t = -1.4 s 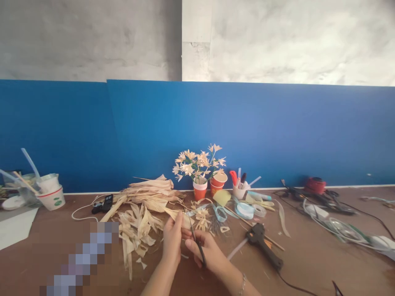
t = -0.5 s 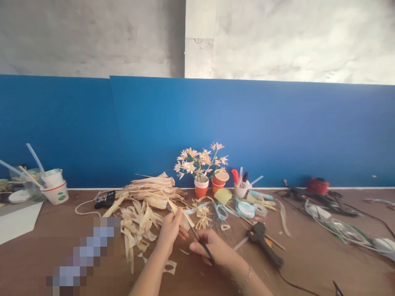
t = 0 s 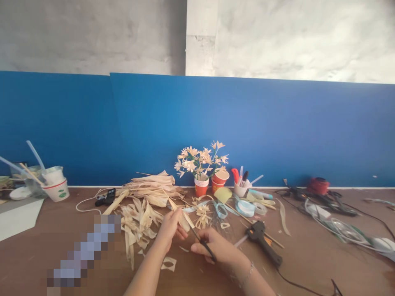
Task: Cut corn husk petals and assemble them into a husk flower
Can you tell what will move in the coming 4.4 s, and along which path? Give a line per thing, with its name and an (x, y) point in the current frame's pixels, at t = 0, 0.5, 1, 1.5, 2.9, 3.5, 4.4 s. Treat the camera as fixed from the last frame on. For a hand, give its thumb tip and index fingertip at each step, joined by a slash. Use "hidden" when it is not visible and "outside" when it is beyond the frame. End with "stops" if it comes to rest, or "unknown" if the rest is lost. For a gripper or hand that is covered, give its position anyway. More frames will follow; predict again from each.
right hand: (190, 248)/(200, 249) (192, 251)/(201, 252) (193, 253)/(201, 253) (191, 256)/(200, 254) (190, 258)/(199, 253) (189, 258)/(201, 254) (190, 251)/(201, 247)

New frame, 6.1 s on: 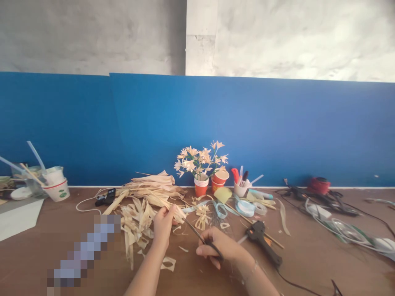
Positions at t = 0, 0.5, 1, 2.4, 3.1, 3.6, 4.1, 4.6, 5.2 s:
black-handled scissors: (204, 240) (201, 243) (200, 238) (210, 242) (208, 242) (207, 242) (206, 241) (206, 241) (209, 222)
tapered corn husk piece: (175, 212) (181, 214) (186, 217) (180, 216) (182, 216) (184, 216) (185, 216) (184, 215) (178, 212)
left hand: (177, 204)/(175, 213) (183, 207)/(181, 212) (188, 210)/(187, 216) (185, 211)/(183, 215) (187, 212)/(184, 215) (191, 216)/(189, 219) (191, 216)/(189, 219) (191, 215)/(188, 219) (180, 205)/(177, 210)
right hand: (195, 253)/(203, 255) (188, 252)/(199, 250) (185, 242)/(197, 243) (205, 254)/(212, 258) (204, 255)/(210, 259) (202, 255)/(208, 259) (201, 253)/(206, 257) (202, 255)/(206, 257) (202, 229)/(207, 235)

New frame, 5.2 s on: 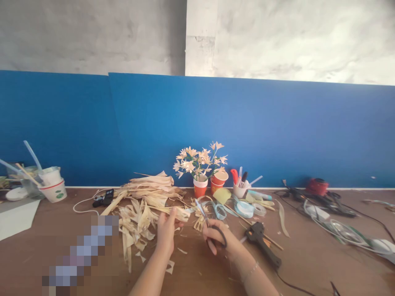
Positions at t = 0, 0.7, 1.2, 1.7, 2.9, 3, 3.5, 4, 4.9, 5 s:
black-handled scissors: (208, 224) (207, 225) (208, 224) (202, 238) (208, 226) (209, 226) (208, 224) (198, 234) stops
tapered corn husk piece: (177, 213) (187, 218) (187, 219) (177, 213) (188, 214) (188, 215) (178, 211) stops
left hand: (179, 206)/(176, 211) (192, 214)/(190, 216) (198, 219)/(195, 216) (184, 210)/(180, 211) (198, 220)/(197, 226) (199, 221)/(198, 226) (189, 211)/(188, 216) stops
right hand: (201, 230)/(206, 237) (197, 226)/(202, 232) (198, 222)/(202, 229) (190, 236)/(195, 240) (197, 220)/(200, 230) (197, 220)/(201, 230) (197, 221)/(199, 229) (188, 233)/(188, 243) (188, 234)/(192, 244) (187, 235)/(192, 245)

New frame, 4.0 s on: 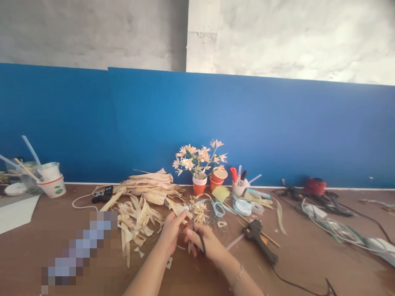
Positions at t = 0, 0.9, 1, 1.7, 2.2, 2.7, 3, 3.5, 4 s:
black-handled scissors: (196, 231) (197, 232) (197, 231) (197, 235) (197, 237) (197, 238) (197, 239) stops
right hand: (186, 230)/(187, 240) (186, 231)/(190, 241) (185, 232)/(191, 242) (184, 237)/(191, 245) (186, 241)/(194, 250) (186, 244)/(194, 252) (186, 248)/(194, 255) (188, 252)/(195, 257) (188, 253)/(195, 258)

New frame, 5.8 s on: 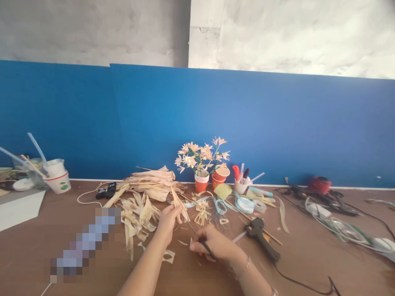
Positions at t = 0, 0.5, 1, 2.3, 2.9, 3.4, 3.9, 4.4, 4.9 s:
left hand: (185, 205)/(184, 210) (183, 204)/(182, 208) (185, 205)/(183, 211) (186, 208)/(186, 209) (188, 208)/(188, 210) (176, 200)/(175, 204) (183, 203)/(182, 206) (187, 208)/(187, 211) (188, 209)/(187, 212)
right hand: (188, 249)/(197, 252) (187, 247)/(197, 249) (186, 243)/(194, 247) (187, 241)/(194, 244) (185, 236)/(193, 239) (196, 247)/(195, 248) (197, 246)/(195, 249) (196, 246)/(194, 249) (197, 248)/(197, 251)

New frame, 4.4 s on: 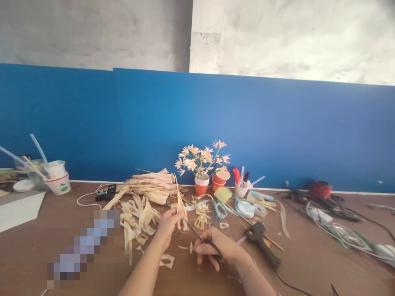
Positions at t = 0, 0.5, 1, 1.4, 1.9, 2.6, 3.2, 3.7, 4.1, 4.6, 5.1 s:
black-handled scissors: (204, 241) (204, 241) (204, 241) (208, 223) (214, 218) (210, 221) (198, 233) stops
tapered corn husk piece: (181, 208) (182, 208) (182, 209) (181, 208) (195, 213) (195, 208) (185, 202) stops
left hand: (187, 211)/(186, 214) (188, 212)/(187, 216) (188, 213)/(187, 217) (187, 208)/(184, 212) (201, 219)/(200, 221) (200, 219)/(198, 226) (190, 210)/(188, 215) (195, 213)/(194, 220) (195, 212)/(193, 218) stops
right hand: (196, 251)/(193, 254) (196, 252)/(197, 256) (198, 253)/(198, 256) (197, 227)/(200, 228) (203, 215)/(206, 224) (198, 218)/(201, 227) (187, 237)/(191, 243) (188, 233)/(194, 241) stops

